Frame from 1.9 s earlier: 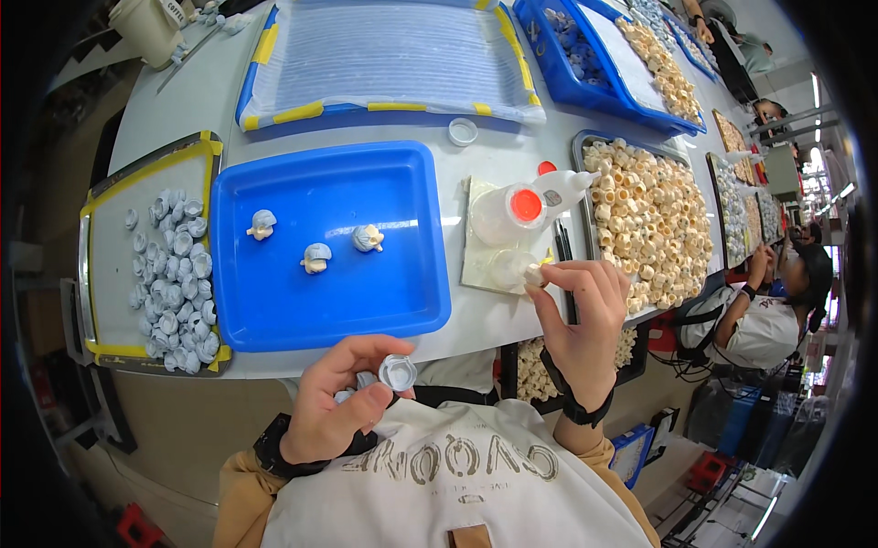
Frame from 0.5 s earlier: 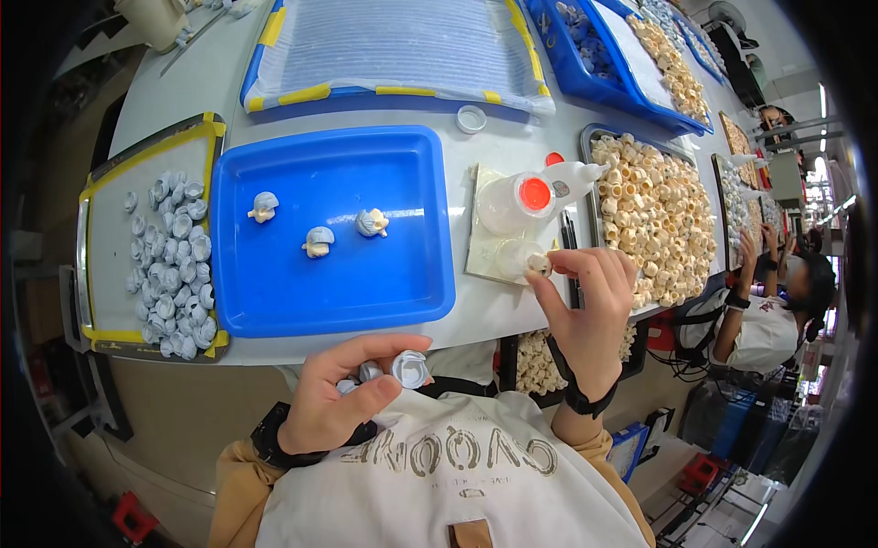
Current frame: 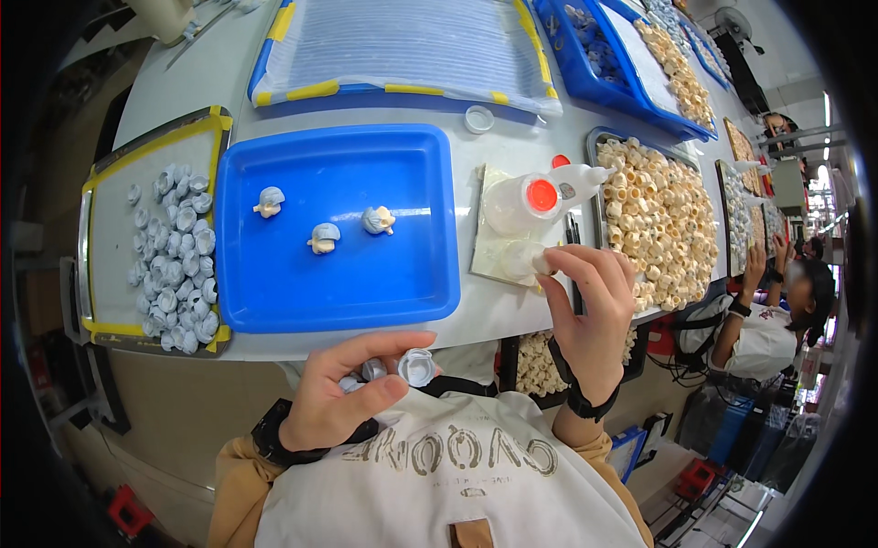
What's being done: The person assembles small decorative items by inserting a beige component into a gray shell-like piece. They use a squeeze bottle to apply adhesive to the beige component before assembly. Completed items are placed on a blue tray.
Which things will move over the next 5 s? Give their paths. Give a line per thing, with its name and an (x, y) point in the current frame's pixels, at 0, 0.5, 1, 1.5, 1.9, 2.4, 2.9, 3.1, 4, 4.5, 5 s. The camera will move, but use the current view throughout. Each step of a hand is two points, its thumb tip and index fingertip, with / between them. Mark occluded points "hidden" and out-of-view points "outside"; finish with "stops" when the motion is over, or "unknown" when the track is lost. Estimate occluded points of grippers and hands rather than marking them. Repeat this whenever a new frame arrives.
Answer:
translucent squeeze glue bottle: (575, 184) (575, 184) (575, 184) (575, 184) (575, 184) (575, 184) (575, 184) (575, 184) (596, 275) (601, 312) (601, 316)
beige doll head piece: (543, 263) (527, 371) (450, 373) (449, 373) (437, 371) (358, 291) stops
gray shell piece: (417, 367) (429, 372) (429, 371) (433, 371) (421, 371) (369, 287) stops
handful of gray shell pieces: (365, 374) (360, 382) (360, 387) (367, 376) (366, 373) (280, 377) (327, 374) (345, 431) (346, 427) (347, 425) (353, 386)
left hand: (402, 385)/(422, 340) (421, 404)/(417, 341) (425, 401)/(423, 343) (420, 395)/(429, 348) (410, 383)/(416, 369) (236, 314)/(293, 352) (324, 366)/(366, 358) (325, 432)/(373, 455) (323, 438)/(355, 421) (356, 471)/(349, 421) (375, 402)/(406, 366)
right hand: (548, 278)/(554, 260) (504, 398)/(538, 350) (441, 396)/(453, 361) (420, 410)/(432, 354) (409, 396)/(414, 346) (427, 384)/(415, 336) (542, 425)/(561, 396) (584, 222)/(606, 182) (570, 280)/(586, 243) (570, 315)/(590, 271) (574, 321)/(593, 288)

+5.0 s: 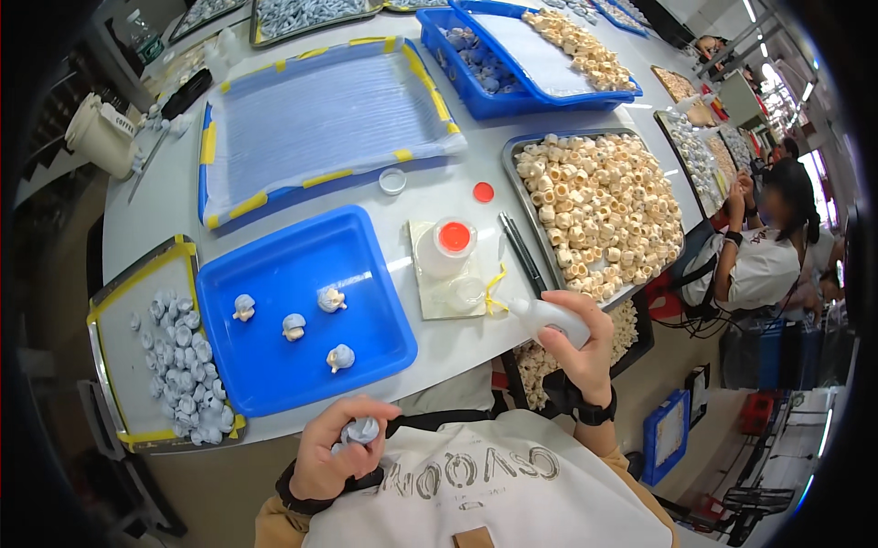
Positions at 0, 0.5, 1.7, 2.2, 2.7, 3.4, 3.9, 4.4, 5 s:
translucent squeeze glue bottle: (553, 322) (539, 315) (538, 315) (545, 316) (540, 274) (488, 209) stops
beige doll head piece: hidden hidden hidden hidden hidden hidden (628, 257) (430, 406) (503, 295)
gray shell piece: (362, 430) (358, 436) (369, 446) (366, 437) (377, 450) (345, 432) (349, 434) (404, 440) (398, 436)
handful of gray shell pieces: (344, 438) (337, 435) (344, 453) (341, 448) (349, 446) (322, 432) (326, 430) (363, 438) (360, 434)
left hand: (363, 447)/(387, 413) (361, 455)/(366, 415) (350, 456)/(379, 426) (352, 453)/(373, 411) (370, 465)/(383, 423) (324, 445)/(352, 405) (331, 447)/(354, 401) (411, 457)/(417, 411) (406, 453)/(404, 411)
right hand: (539, 331)/(547, 295) (532, 322)/(539, 292) (535, 317)/(541, 288) (541, 322)/(549, 287) (541, 283)/(544, 257) (596, 234)/(603, 215) (626, 261)/(634, 246) (429, 437)/(436, 396) (510, 308)/(512, 277)

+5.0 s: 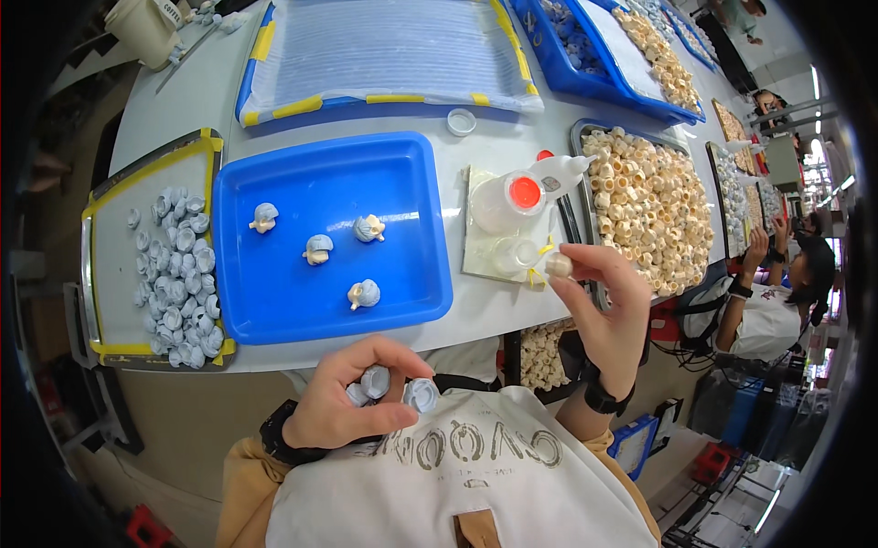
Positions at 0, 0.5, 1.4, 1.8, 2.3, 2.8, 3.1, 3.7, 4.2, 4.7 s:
beige doll head piece: (558, 266) (537, 257) (549, 258) (457, 374) (425, 362) (421, 300) (416, 294) stops
gray shell piece: (421, 396) (416, 398) (405, 371) (427, 371) (412, 362) (410, 302) (408, 290) stops
beige doll head piece: hidden hidden hidden hidden hidden hidden hidden (649, 240) (427, 389) (477, 360)
handful of gray shell pieces: (369, 385) (366, 387) (353, 372) (359, 374) (362, 363) (297, 362) (343, 376) (359, 397) (369, 410) (353, 400)
left hand: (417, 416)/(424, 368) (415, 418)/(421, 371) (405, 396)/(401, 340) (429, 400)/(417, 347) (413, 368)/(410, 349) (303, 321)/(310, 292) (324, 363)/(372, 331) (392, 387)/(435, 379) (416, 428)/(435, 384) (403, 417)/(418, 370)
right hand: (554, 282)/(565, 251) (535, 267)/(543, 240) (543, 279)/(563, 256) (446, 393)/(458, 351) (408, 390)/(416, 330) (403, 329)/(418, 284) (455, 327)/(470, 269) (651, 242)/(658, 232) (427, 406)/(423, 381) (491, 365)/(484, 329)

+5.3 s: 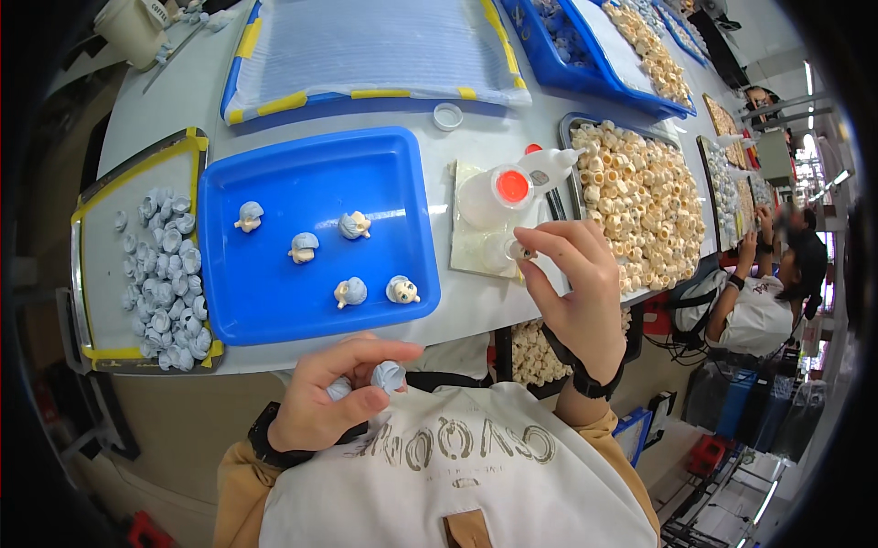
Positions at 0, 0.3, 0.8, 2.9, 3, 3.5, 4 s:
beige doll head piece: (523, 251) (521, 252) (529, 257) (403, 387) (409, 378) (421, 362) (358, 249)
gray shell piece: (388, 377) (383, 371) (379, 370) (394, 386) (400, 381) (411, 365) (366, 257)
handful of gray shell pieces: (339, 389) (333, 384) (328, 384) hidden hidden hidden (283, 356)
left hand: (387, 399)/(409, 351) (373, 389)/(396, 346) (372, 386)/(393, 335) (376, 361)/(396, 373) (383, 353)/(404, 378) (374, 348)/(396, 354) (252, 328)/(303, 318)
right hand: (530, 264)/(525, 238) (530, 264)/(524, 239) (535, 269)/(541, 249) (404, 402)/(402, 353) (394, 398)/(404, 349) (405, 373)/(419, 328) (494, 308)/(509, 258)

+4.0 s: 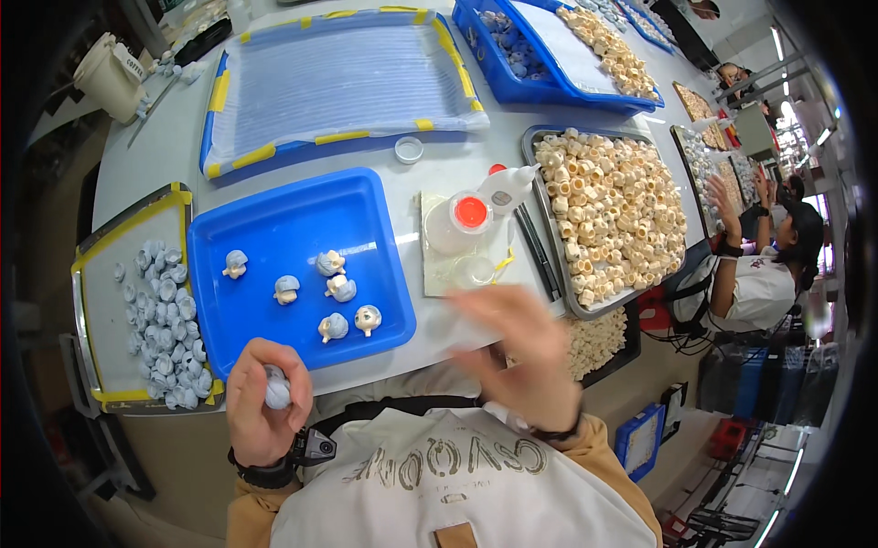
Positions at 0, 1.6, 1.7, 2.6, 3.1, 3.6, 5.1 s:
beige doll head piece: hidden (418, 404) (420, 401) (493, 272) (495, 274) (507, 291) (408, 401)
gray shell piece: hidden (396, 406) (396, 406) (362, 363) (365, 365) (387, 385) (393, 405)
handful of gray shell pieces: (276, 389) (372, 414) (372, 414) (349, 383) (348, 384) (352, 390) (342, 408)
left hand: (245, 365)/(292, 353) (396, 417)/(417, 387) (396, 419)/(416, 388) (349, 372)/(380, 337) (358, 377)/(382, 337) (389, 408)/(391, 352) (403, 426)/(391, 387)
right hand: (470, 330)/(477, 281) (431, 409)/(410, 376) (431, 409)/(412, 376) (499, 282)/(503, 261) (501, 284)/(509, 262) (500, 311)/(518, 283) (417, 423)/(414, 382)

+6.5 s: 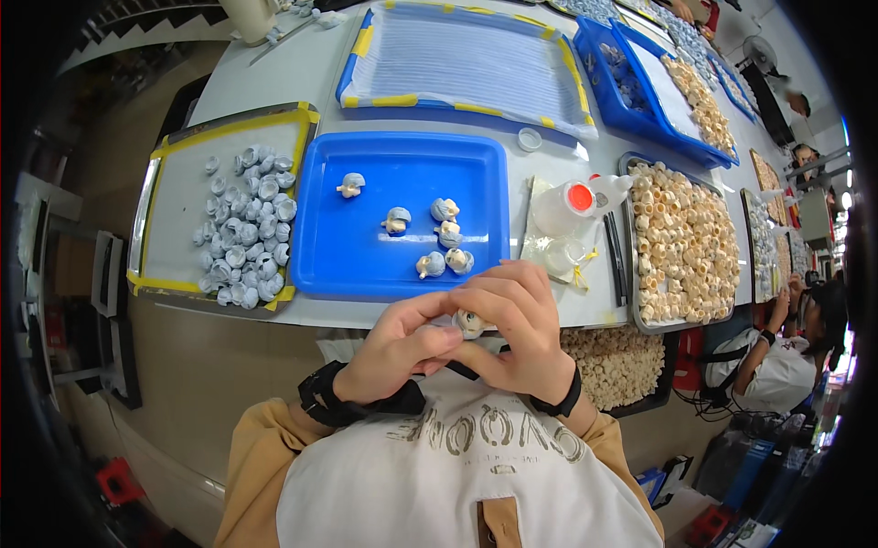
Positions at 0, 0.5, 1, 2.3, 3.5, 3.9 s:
beige doll head piece: (471, 323) (479, 325) (501, 305) (482, 267) stops
gray shell piece: (457, 323) (465, 326) (486, 310) (474, 263) stops
handful of gray shell pieces: hidden hidden (435, 338) (461, 314) hidden hidden
left hand: (453, 323)/(475, 317) (469, 329)/(466, 330) (431, 306)/(451, 303) (460, 329)/(477, 296) (480, 356)/(492, 351) (451, 342)/(471, 335)
right hand: (447, 340)/(459, 297) (464, 341)/(470, 293) (481, 323)/(498, 285) (668, 299)/(673, 291) (496, 346)/(488, 335) (567, 279)/(545, 270)

